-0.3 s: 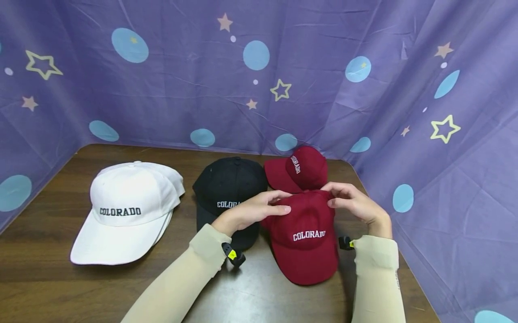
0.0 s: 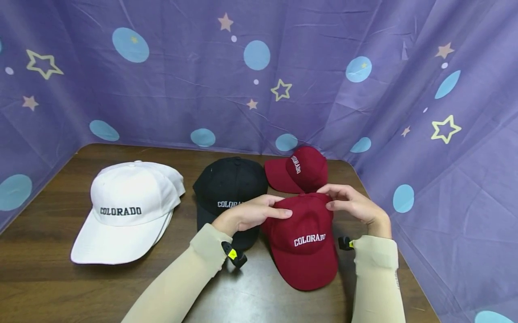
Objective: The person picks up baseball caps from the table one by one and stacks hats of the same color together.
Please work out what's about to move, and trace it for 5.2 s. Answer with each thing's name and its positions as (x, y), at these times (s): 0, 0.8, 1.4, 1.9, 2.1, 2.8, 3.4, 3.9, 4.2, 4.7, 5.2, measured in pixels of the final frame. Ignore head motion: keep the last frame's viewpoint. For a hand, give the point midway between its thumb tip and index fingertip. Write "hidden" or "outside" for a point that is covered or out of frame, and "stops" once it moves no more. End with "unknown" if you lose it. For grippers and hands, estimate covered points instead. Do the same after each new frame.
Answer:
red Colorado baseball cap: (303, 240) (304, 246) (315, 231) (315, 225) stops
red Colorado baseball cap: (299, 169) (299, 169) (299, 169) (299, 169) (299, 169) (299, 169) (299, 168) (308, 163) (313, 151) (315, 158) (303, 182)
left hand: (289, 210) (291, 210) (294, 199) (291, 189) (289, 189) (284, 185) (268, 176) (262, 171) (258, 168) (252, 162) (249, 158)
right hand: (316, 202) (313, 205) (324, 198) (323, 196) (323, 191) (320, 172) (313, 171) (318, 156) (328, 148) (344, 147) (337, 164)

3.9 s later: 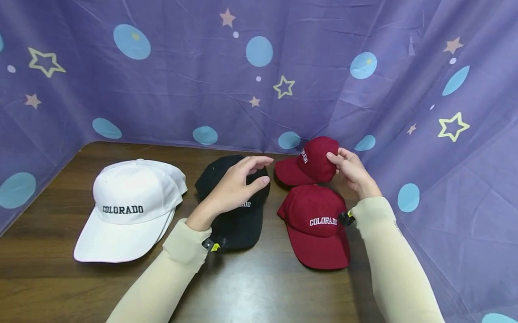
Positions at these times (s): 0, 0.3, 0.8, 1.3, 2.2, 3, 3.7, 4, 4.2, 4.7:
red Colorado baseball cap: (311, 161) (316, 150) (318, 157) (306, 183) (295, 223) (314, 233) (328, 227) (324, 227) (321, 226) (316, 222)
left hand: (264, 170) (260, 166) (254, 160) (251, 157) (267, 174) (286, 191) (300, 190) (296, 192) (292, 191) (296, 194)
right hand: (321, 154) (331, 147) (348, 145) (341, 163) (322, 189) (336, 193) (336, 194) (331, 197) (328, 196) (328, 190)

